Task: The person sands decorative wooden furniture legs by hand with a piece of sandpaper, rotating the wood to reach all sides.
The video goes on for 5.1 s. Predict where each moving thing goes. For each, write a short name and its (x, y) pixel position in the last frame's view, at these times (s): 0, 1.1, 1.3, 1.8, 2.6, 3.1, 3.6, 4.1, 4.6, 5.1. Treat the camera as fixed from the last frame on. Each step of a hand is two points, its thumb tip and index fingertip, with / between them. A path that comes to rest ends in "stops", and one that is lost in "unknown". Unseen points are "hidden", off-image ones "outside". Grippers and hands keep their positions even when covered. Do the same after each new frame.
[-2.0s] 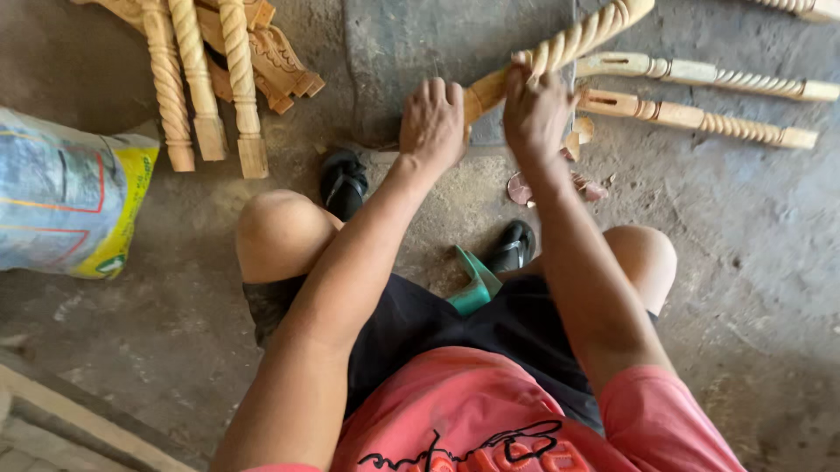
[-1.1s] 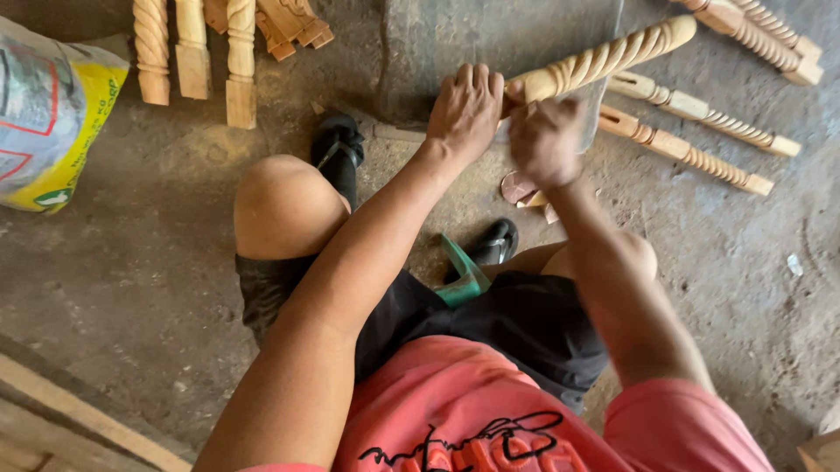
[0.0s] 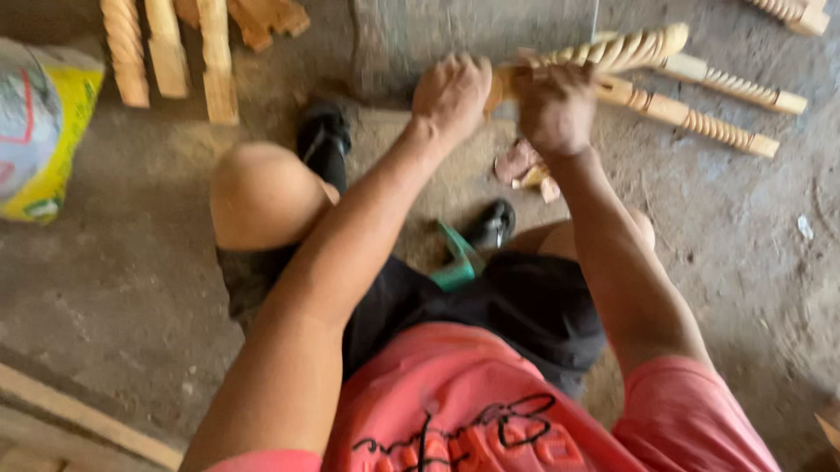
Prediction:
spiral-carved wooden furniture leg: (564, 63) (557, 62) (559, 60) (564, 68) (618, 121) (618, 121) (618, 121) (548, 73) (554, 87) (566, 84)
small folded piece of sandpaper: (525, 63) (503, 79) (506, 74) (522, 75) (713, 159) (616, 247) (629, 201) (558, 178) (553, 170) (533, 79)
left hand: (463, 82)/(468, 77) (475, 80)/(470, 58) (471, 78)/(468, 57) (469, 84)/(472, 54) (534, 270)/(537, 240) outside (515, 161)/(526, 110) (459, 107)/(461, 58) (467, 123)/(468, 38) (451, 92)/(451, 68)
right hand: (513, 86)/(521, 92) (513, 94)/(512, 112) (525, 74)/(522, 113) (531, 77)/(525, 84) (716, 166)/(710, 141) (604, 260)/(616, 248) (608, 201)/(619, 179) (563, 182)/(554, 182) (550, 169)/(537, 161) (535, 74)/(539, 58)

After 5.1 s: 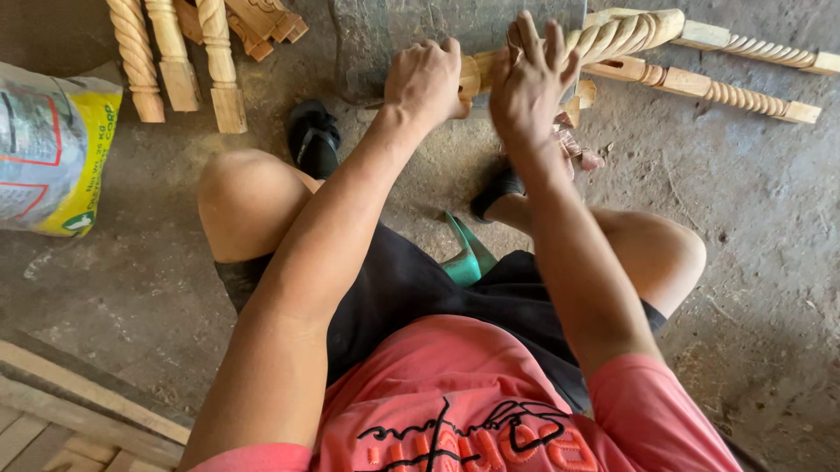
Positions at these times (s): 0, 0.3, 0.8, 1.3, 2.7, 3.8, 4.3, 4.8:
spiral-carved wooden furniture leg: (562, 52) (568, 40) (552, 39) (545, 59) (549, 53) (566, 51) (551, 53) (559, 58)
small folded piece of sandpaper: (513, 52) (526, 31) (525, 40) (486, 69) (474, 54) (513, 39) (500, 66) (511, 44)
left hand: (443, 78)/(440, 54) (454, 76)/(443, 59) (467, 96)/(450, 51) (454, 82)/(444, 38) (452, 86)/(449, 62) (460, 97)/(446, 55) (467, 83)/(453, 46) (467, 91)/(457, 53)
right hand: (512, 47)/(518, 29) (522, 25)/(518, 12) (527, 45)/(524, 30) (489, 79)/(482, 63) (482, 68)/(475, 47) (511, 48)/(512, 31) (502, 75)/(497, 65) (513, 44)/(506, 38)

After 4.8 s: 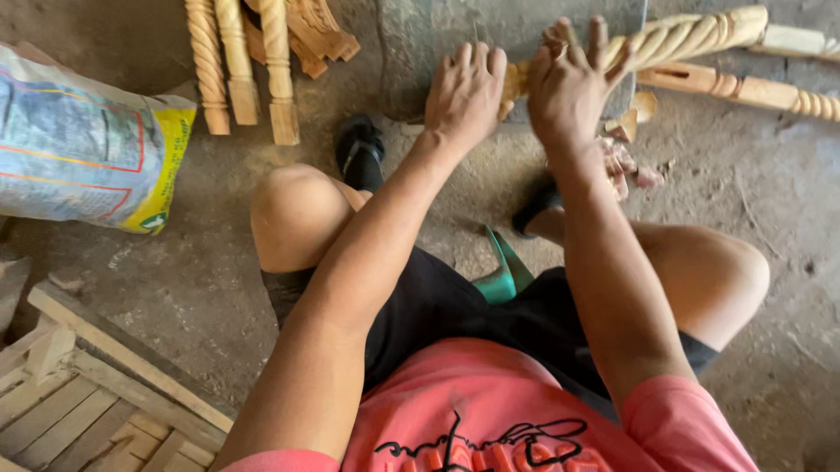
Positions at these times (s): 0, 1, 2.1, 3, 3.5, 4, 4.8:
spiral-carved wooden furniture leg: (606, 55) (609, 40) (598, 41) (601, 51) (601, 46) (597, 79) (550, 63)
small folded piece of sandpaper: (551, 45) (528, 32) (513, 55) (528, 38) (511, 57) (663, 101) (603, 148)
left hand: (505, 96)/(492, 59) (489, 91)/(478, 50) (492, 88)/(483, 55) (493, 99)/(475, 58) (480, 90)/(475, 68) (499, 115)/(487, 76) (464, 124)/(452, 71)
right hand: (552, 46)/(547, 37) (530, 34)/(529, 21) (517, 71)/(509, 46) (524, 43)/(522, 56) (510, 74)/(504, 48) (661, 111)/(636, 116) (611, 152)/(600, 158)

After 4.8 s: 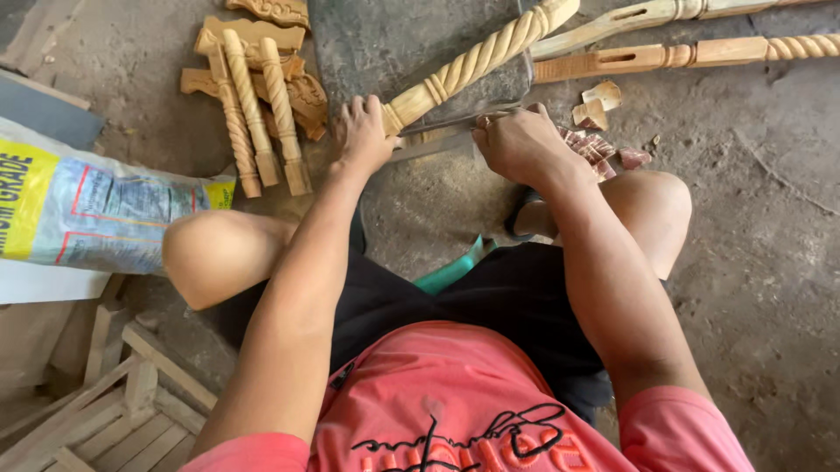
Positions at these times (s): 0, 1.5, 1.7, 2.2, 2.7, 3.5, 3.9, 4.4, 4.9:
spiral-carved wooden furniture leg: (462, 72) (455, 69) (455, 65) (451, 67) (450, 66) (444, 71) stops
small folded piece of sandpaper: (483, 123) (470, 139) stops
left hand: (401, 136)/(377, 95) (394, 121)/(376, 96) stops
right hand: (484, 123)/(491, 135) (466, 144)/(475, 146) (468, 146)/(479, 152) (459, 145)/(474, 151) (454, 157)/(469, 150) (457, 150)/(468, 142) stops

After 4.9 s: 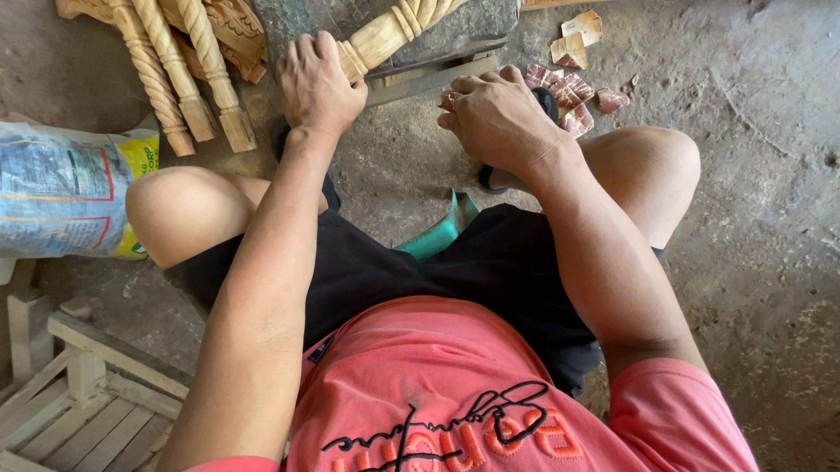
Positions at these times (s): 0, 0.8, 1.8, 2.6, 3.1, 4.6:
spiral-carved wooden furniture leg: (411, 16) (411, 18) (451, 13) (461, 9) (457, 11) (464, 10)
small folded piece of sandpaper: (449, 101) (448, 103) (391, 89) (372, 50) (365, 57) (378, 33)
left hand: (356, 75)/(327, 48) (357, 74)/(330, 47) (362, 78)/(351, 49) (382, 84)/(351, 39) (359, 70)/(351, 44) (373, 68)/(357, 40)
right hand: (443, 121)/(450, 107) (439, 124)/(449, 113) (390, 110)/(403, 102) (368, 56)/(369, 44) (370, 80)/(371, 50) (376, 40)/(379, 19)

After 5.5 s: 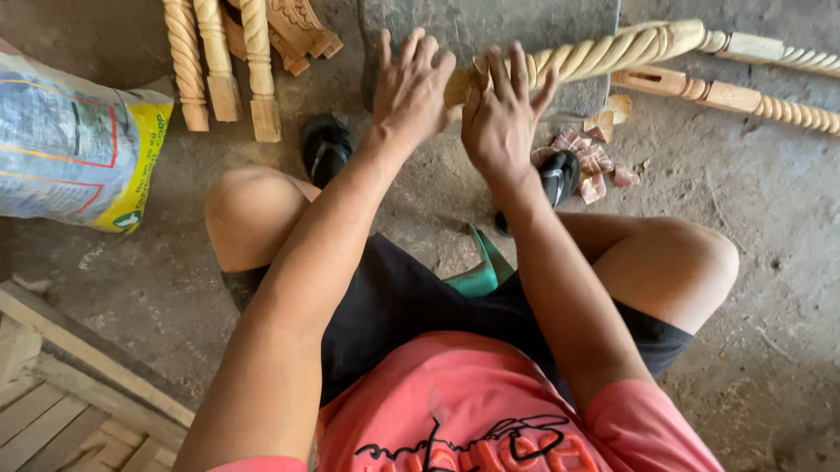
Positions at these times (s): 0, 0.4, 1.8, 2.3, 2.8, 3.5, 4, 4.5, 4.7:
spiral-carved wooden furniture leg: (551, 66) (554, 55) (553, 58) (554, 85) (574, 90) (574, 90) (554, 62) (549, 76) (552, 79)
small folded piece of sandpaper: (480, 73) (468, 50) (462, 50) (532, 177) (511, 196) (514, 170) (480, 182) stops
left hand: (457, 101)/(441, 55) (434, 86)/(439, 57) (450, 104)/(438, 55) (451, 162)/(439, 96) (471, 222)/(459, 194) (504, 181)/(496, 180) (469, 116)/(455, 25) (460, 105)/(442, 68) (454, 128)/(438, 60)
right hand: (475, 67)/(473, 47) (462, 67)/(464, 58) (457, 73)/(456, 67) (532, 192)/(522, 176) (512, 213)/(506, 198) (517, 187)/(522, 188) (484, 195)/(486, 187) (480, 203)/(477, 192) (480, 197)/(481, 192)

